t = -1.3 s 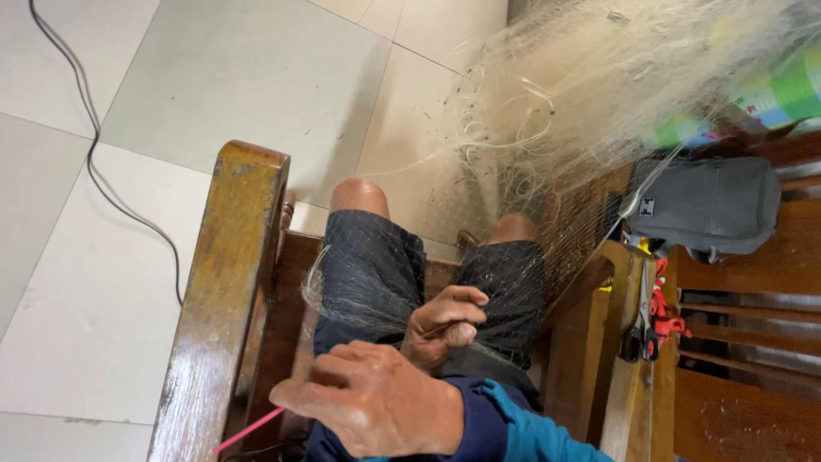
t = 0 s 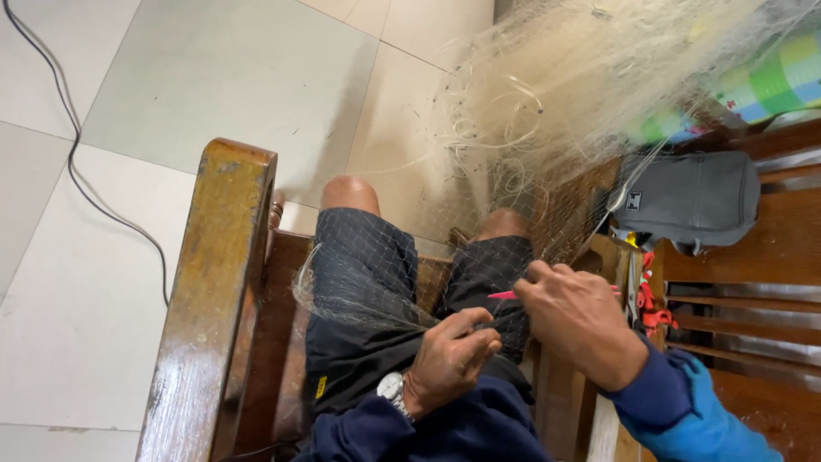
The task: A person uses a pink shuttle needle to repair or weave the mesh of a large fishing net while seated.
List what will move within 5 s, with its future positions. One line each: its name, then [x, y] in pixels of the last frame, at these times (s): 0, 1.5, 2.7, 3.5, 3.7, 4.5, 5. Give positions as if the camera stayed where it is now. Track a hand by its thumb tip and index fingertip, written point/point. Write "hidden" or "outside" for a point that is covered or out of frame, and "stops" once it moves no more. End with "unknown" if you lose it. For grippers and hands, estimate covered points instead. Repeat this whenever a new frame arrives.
pink shuttle needle: [539, 294] [318, 311] [310, 338] [468, 259] [470, 301] [438, 284] [299, 399]
large translucent fishing net: [554, 126] [543, 135] [547, 139] [537, 131] [538, 130] [545, 130] [552, 139]
left hand: [498, 339]/[495, 341] [374, 330]/[377, 336] [436, 290]/[441, 302] [439, 295]/[439, 298] [441, 295]/[438, 300] [450, 296]/[448, 306] [449, 318]/[449, 322]
right hand: [533, 295]/[528, 300] [306, 312]/[305, 322] [302, 337]/[302, 351] [481, 260]/[471, 256] [481, 303]/[477, 295] [444, 282]/[445, 281] [317, 397]/[300, 389]

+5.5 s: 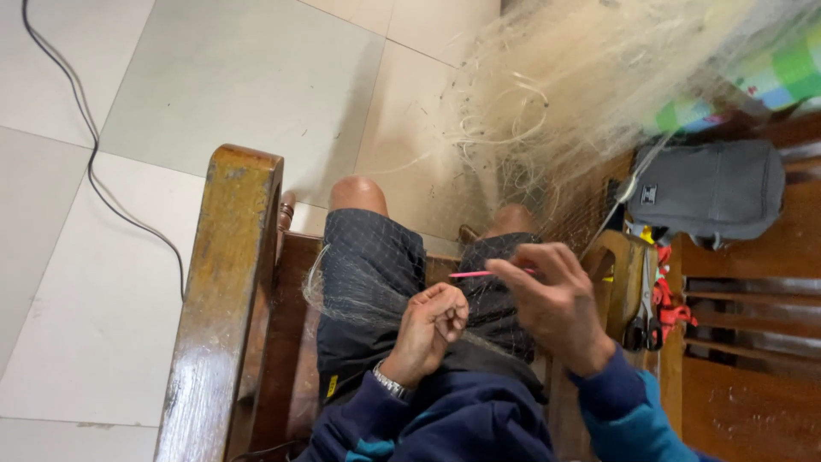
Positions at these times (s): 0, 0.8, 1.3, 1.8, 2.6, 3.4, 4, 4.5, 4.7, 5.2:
pink shuttle needle: [490, 273] [441, 307] [481, 279] [500, 253] [475, 358] [503, 356] [459, 365] [441, 380] [409, 423] [593, 394]
left hand: [457, 289]/[458, 305] [456, 305]/[462, 297] [469, 290]/[478, 308] [462, 290]/[474, 305] [459, 295]/[469, 309] [451, 289]/[463, 306] [442, 284]/[451, 289] [436, 285]/[446, 286] [432, 290]/[446, 293] [479, 345]/[496, 352]
right hand: [503, 275]/[483, 275] [445, 307]/[441, 303] [483, 277]/[471, 273] [502, 252]/[485, 252] [454, 368]/[446, 375] [496, 367]/[475, 369] [438, 370]/[429, 384] [420, 394]/[407, 401] [393, 439]/[374, 437] [589, 407]/[573, 393]

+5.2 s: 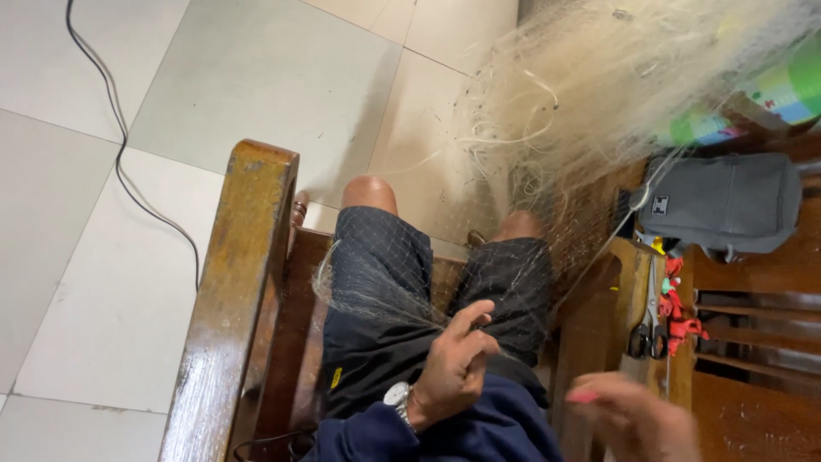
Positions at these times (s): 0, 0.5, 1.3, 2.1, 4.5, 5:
pink shuttle needle: [588, 398] [521, 375] [533, 333] [532, 331] hidden hidden
large translucent fishing net: [570, 126] [599, 123] [621, 139] [621, 140] [574, 128] [577, 128]
left hand: [478, 346]/[494, 353] [522, 354]/[528, 336] [514, 327]/[491, 340] [506, 316]/[494, 332] [478, 287]/[509, 322] [474, 287]/[480, 295]
right hand: [583, 410]/[569, 396] [534, 394]/[526, 372] [536, 359]/[537, 345] [534, 340]/[538, 347] unknown

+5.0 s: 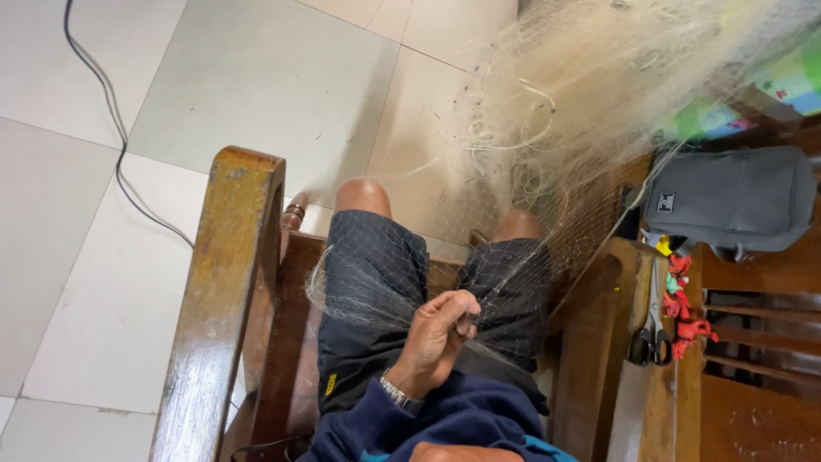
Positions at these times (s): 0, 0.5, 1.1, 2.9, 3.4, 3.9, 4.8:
pink shuttle needle: hidden hidden [488, 266] hidden hidden hidden [226, 424]
large translucent fishing net: [570, 131] [546, 132] [545, 135] [561, 135] [538, 138] [543, 135] [557, 132]
left hand: [467, 296]/[473, 304] [424, 306]/[434, 315] [406, 302]/[433, 310] [472, 300]/[479, 304] [424, 312]/[432, 321] [424, 320]/[417, 315] [426, 324]/[415, 320]

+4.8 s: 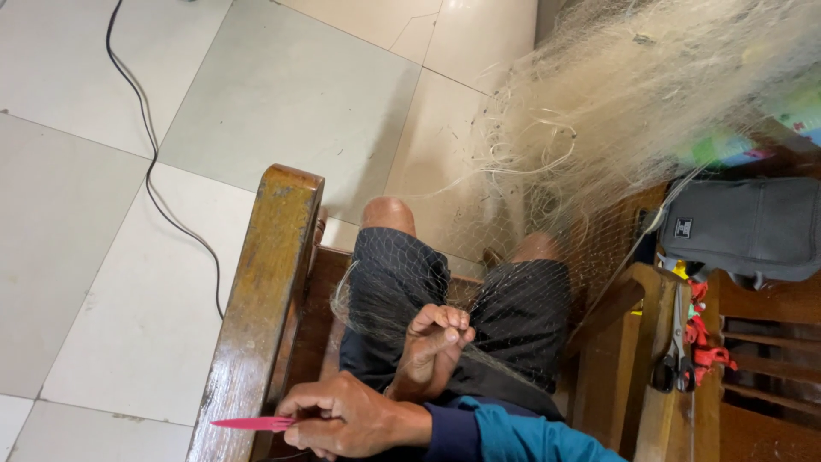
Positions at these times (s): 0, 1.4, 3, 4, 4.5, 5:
pink shuttle needle: [267, 424] hidden [462, 320] hidden hidden hidden
left hand: [455, 334]/[445, 329] [458, 329]/[447, 327] [468, 333]/[462, 328] [450, 338]/[439, 332] [453, 350]/[441, 339] [447, 334]/[438, 343]

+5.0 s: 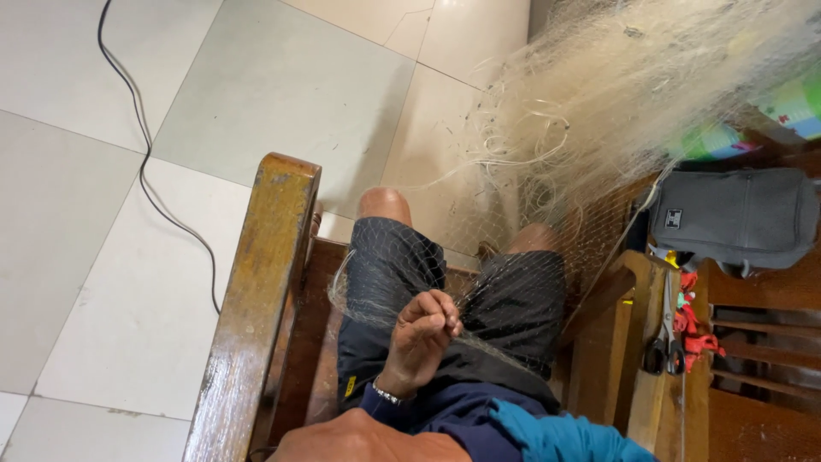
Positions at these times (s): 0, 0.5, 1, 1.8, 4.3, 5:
pink shuttle needle: hidden [198, 436] [470, 277] [458, 311] [400, 461] [554, 324]
large translucent fishing net: [584, 144] [584, 142] [579, 147] [580, 145] [602, 145] [621, 161]
left hand: [444, 320]/[435, 329] [449, 331]/[435, 331] [446, 315]/[433, 323] [453, 319]/[442, 320] [472, 313]/[473, 307] [535, 370]/[552, 376]

